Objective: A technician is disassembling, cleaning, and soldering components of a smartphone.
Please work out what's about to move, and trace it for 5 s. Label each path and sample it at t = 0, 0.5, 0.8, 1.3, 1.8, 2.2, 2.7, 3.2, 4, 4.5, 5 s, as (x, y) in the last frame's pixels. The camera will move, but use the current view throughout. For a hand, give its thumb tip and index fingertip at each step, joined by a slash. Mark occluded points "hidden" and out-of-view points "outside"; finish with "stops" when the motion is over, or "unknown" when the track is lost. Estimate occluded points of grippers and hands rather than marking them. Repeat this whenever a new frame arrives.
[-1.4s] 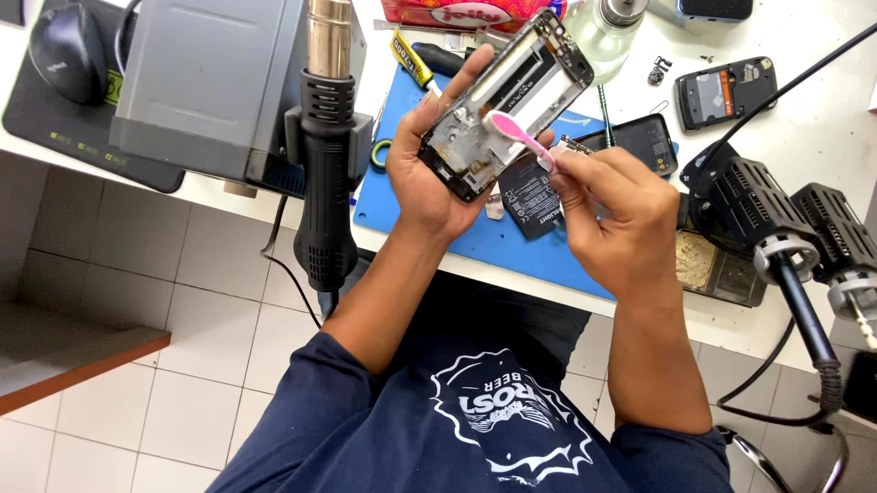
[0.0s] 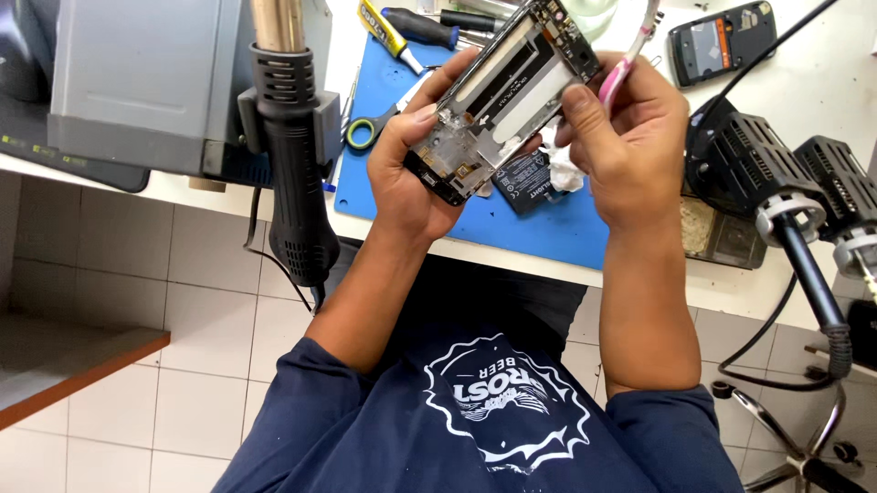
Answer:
opened smartphone frame: (502, 99) (503, 99) (425, 69) (423, 66) (432, 68) (411, 64) (450, 40) (457, 54) (478, 53) stops
pink and white toothbrush: (623, 66) (640, 62) (628, 75) (615, 84) (591, 86) (613, 82) (623, 88) (619, 88) (585, 63) (609, 29) (552, 80)
crumpled white tissue: (563, 164) (563, 164) (563, 164) (575, 118) (553, 128) (562, 113) (563, 116) (562, 116) (466, 105) (459, 84) (446, 81)
small white dropper bottle: hidden hidden (514, 85) (514, 85) (514, 85) (514, 85) (514, 85) (514, 85) (514, 85) (561, 64) (566, 54)
left hand: (435, 117)/(475, 52) (420, 116)/(435, 109) (388, 113)/(384, 93) (393, 104)/(391, 88) (395, 102)/(396, 82) (382, 107)/(380, 90) (407, 66)/(401, 30) (415, 62)/(412, 39) (461, 96)/(466, 88) (458, 80)/(459, 69) (442, 73)/(443, 56)
right hand: (568, 90)/(586, 64) (589, 88)/(593, 68) (576, 96)/(601, 81) (572, 117)/(578, 116) (561, 118)/(567, 130) (569, 114)/(569, 99) (562, 116)/(577, 100) (563, 116)/(574, 101) (517, 119)/(550, 76) (550, 73)/(577, 73) (555, 106)/(535, 45)

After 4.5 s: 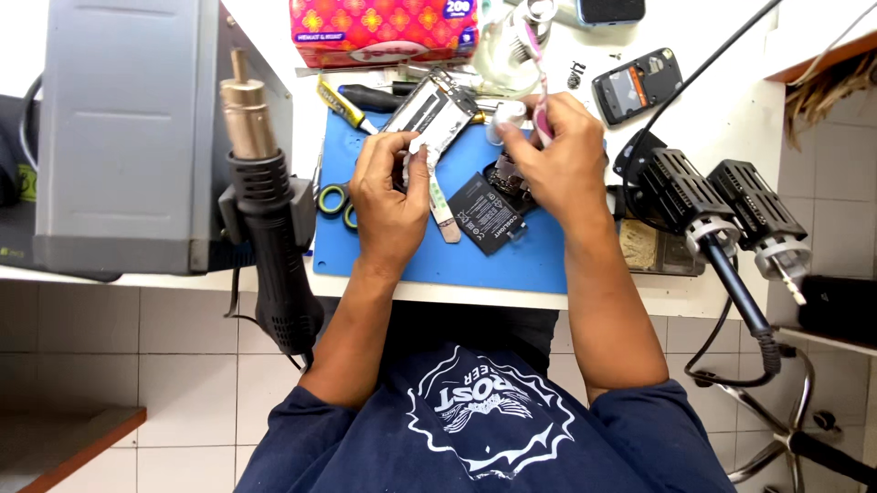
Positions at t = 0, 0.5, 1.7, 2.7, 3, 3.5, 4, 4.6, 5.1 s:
pink and white toothbrush: (543, 89) (501, 142) (490, 190) stops
crumpled white tissue: (419, 151) (408, 151) (455, 186) stops
phone motherboard: (507, 175) hidden (482, 143) (463, 132) stops
left hand: (418, 146)/(418, 136) (403, 144)/(402, 129) (451, 123)/(444, 90) (416, 101)/(443, 93) (403, 105)/(430, 105) (399, 107)/(423, 110) (397, 107)/(420, 108) (406, 101)/(433, 100) (417, 98)/(440, 101)
right hand: (498, 129)/(521, 127) (506, 164)/(482, 113) (491, 135)/(503, 145) (470, 169)/(473, 103) (474, 163)/(478, 94) (472, 172)/(480, 106) (470, 175)/(479, 107) (472, 168)/(480, 105) (477, 166)/(485, 112)

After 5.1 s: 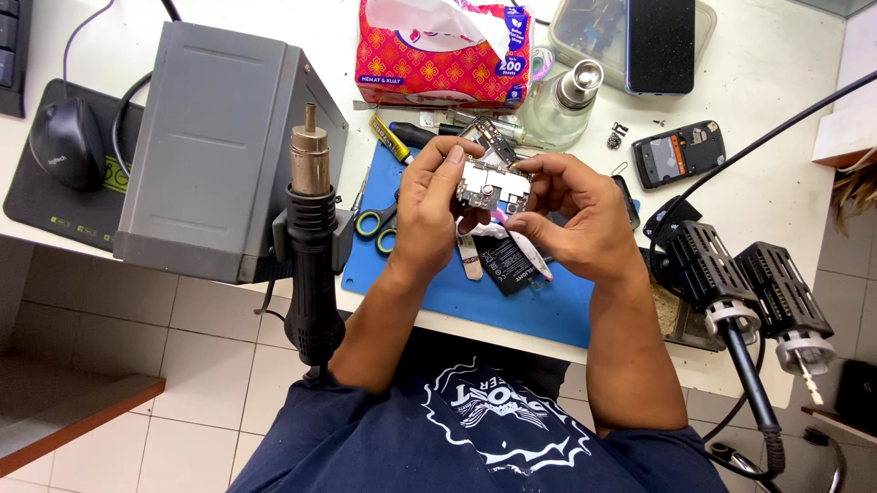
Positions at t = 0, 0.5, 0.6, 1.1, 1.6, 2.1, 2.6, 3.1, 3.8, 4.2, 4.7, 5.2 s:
phone motherboard: (493, 186) (520, 173) (519, 173) (515, 173) (512, 172) (509, 170) (517, 158) (505, 176) (510, 177) (527, 197) (506, 255) (495, 264)
left hand: (460, 151)/(481, 155) (478, 158)/(498, 142) (476, 160)/(498, 141) (474, 160)/(498, 140) (468, 160)/(492, 140) (466, 158)/(488, 139) (468, 162)/(489, 129) (476, 171)/(484, 125) (473, 177)/(486, 130) (469, 165)/(453, 115) (430, 170)/(442, 167) (414, 175)/(425, 152)
right hand: (507, 218)/(522, 169) (548, 165)/(538, 223) (553, 163)/(539, 222) (555, 163)/(540, 220) (586, 160)/(574, 162) (581, 156)/(570, 155) (543, 172)/(545, 158) (550, 177)/(535, 172) (554, 177)/(540, 162) (548, 177)/(544, 176) (522, 229)/(531, 222) (489, 188)/(497, 188)

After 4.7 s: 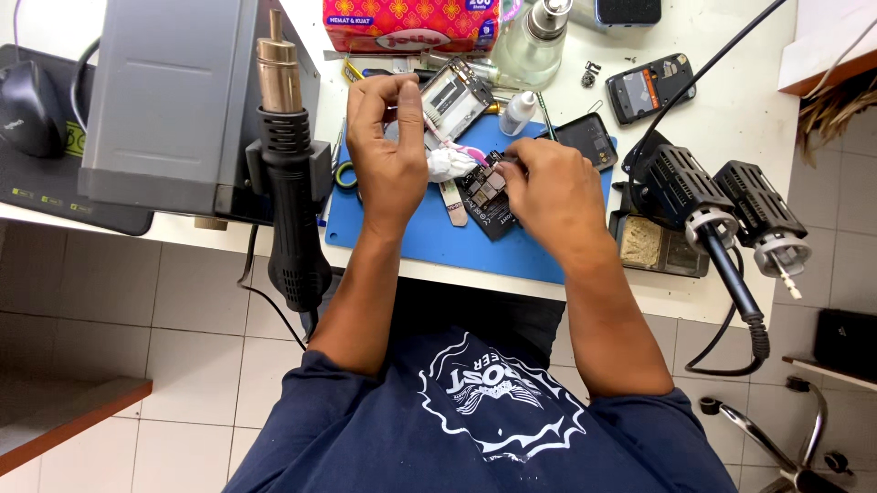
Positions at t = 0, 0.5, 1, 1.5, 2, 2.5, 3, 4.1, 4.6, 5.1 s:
opened smartphone frame: (447, 110) (447, 110) (428, 124) (448, 109) (459, 68) (473, 108) (473, 119) (476, 114) (475, 112) (468, 103)
left hand: (406, 90)/(419, 91) (390, 106)/(401, 84) (363, 118)/(368, 93) (368, 124)/(370, 99) (376, 123)/(368, 94) (440, 124)/(432, 75) (425, 108)/(422, 62) (433, 119)/(418, 61) (433, 119)/(420, 66) (438, 118)/(407, 59)
right hand: (504, 167)/(512, 161) (468, 128)/(476, 127) (449, 93)/(438, 84) (479, 82)/(457, 71) (506, 60)/(504, 55) (518, 101)/(502, 86) (509, 116)/(493, 105) (473, 142)/(483, 127) (482, 118)/(480, 123) (468, 115)/(468, 118)

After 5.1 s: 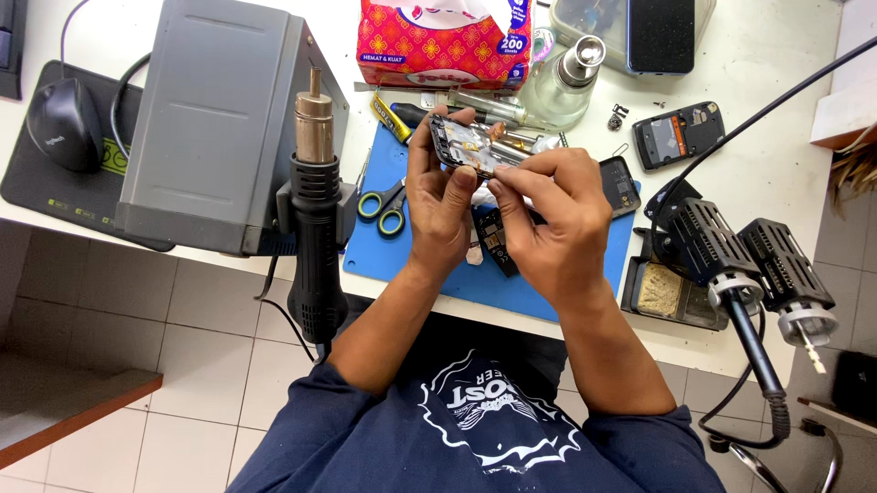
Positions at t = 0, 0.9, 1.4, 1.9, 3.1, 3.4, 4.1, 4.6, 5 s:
opened smartphone frame: (496, 153) (499, 152) (493, 153) (492, 156) (498, 162) (500, 161) (496, 165) (484, 168) (481, 179)
left hand: (466, 169)/(438, 105) (486, 188)/(433, 103) (482, 188)/(426, 105) (488, 197)/(422, 106) (481, 208)/(434, 112) (480, 216)/(438, 110) (477, 218)/(434, 114) (455, 197)/(429, 112) (438, 182)/(434, 111)
right hand: (496, 172)/(496, 175) (506, 184)/(504, 189) (506, 190)/(504, 193) (497, 188)/(495, 183) (497, 193)/(500, 160) (493, 197)/(494, 184) (488, 196)/(487, 204) (508, 183)/(512, 179) (542, 168)/(538, 165)

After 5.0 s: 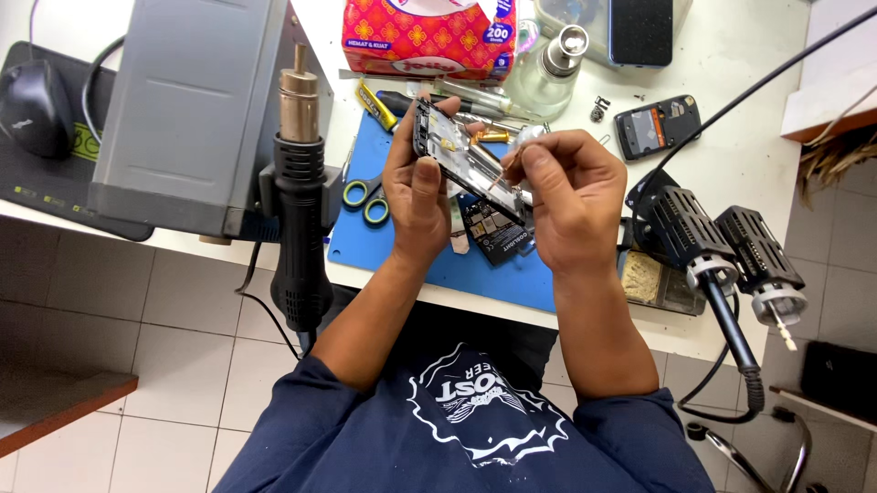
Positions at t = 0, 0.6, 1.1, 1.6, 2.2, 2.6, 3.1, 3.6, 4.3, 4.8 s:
opened smartphone frame: (469, 162) (456, 173) (457, 173) (456, 176) (451, 180) (439, 171) (435, 173) (430, 178) (426, 168) (437, 150)
tiny thin phone part: (499, 178) (501, 166) (510, 164) (504, 164) (494, 165) (523, 161) (505, 189) (509, 193) hidden hidden
left hand: (427, 163)/(422, 94) (398, 162)/(438, 108) (398, 155)/(438, 103) (400, 149)/(446, 99) (381, 143)/(465, 106) (374, 140)/(424, 88) (393, 146)/(418, 113) (366, 140)/(450, 111) (363, 132)/(454, 108) (361, 114)/(444, 78)
right hand: (530, 149)/(526, 147) (538, 142)/(527, 139) (531, 142)/(529, 138) (509, 149)/(508, 151) (493, 165)/(495, 171) (528, 171)/(529, 163) (515, 198)/(506, 188) (517, 199)/(506, 188) (513, 176)/(503, 170) (493, 207)/(491, 161)

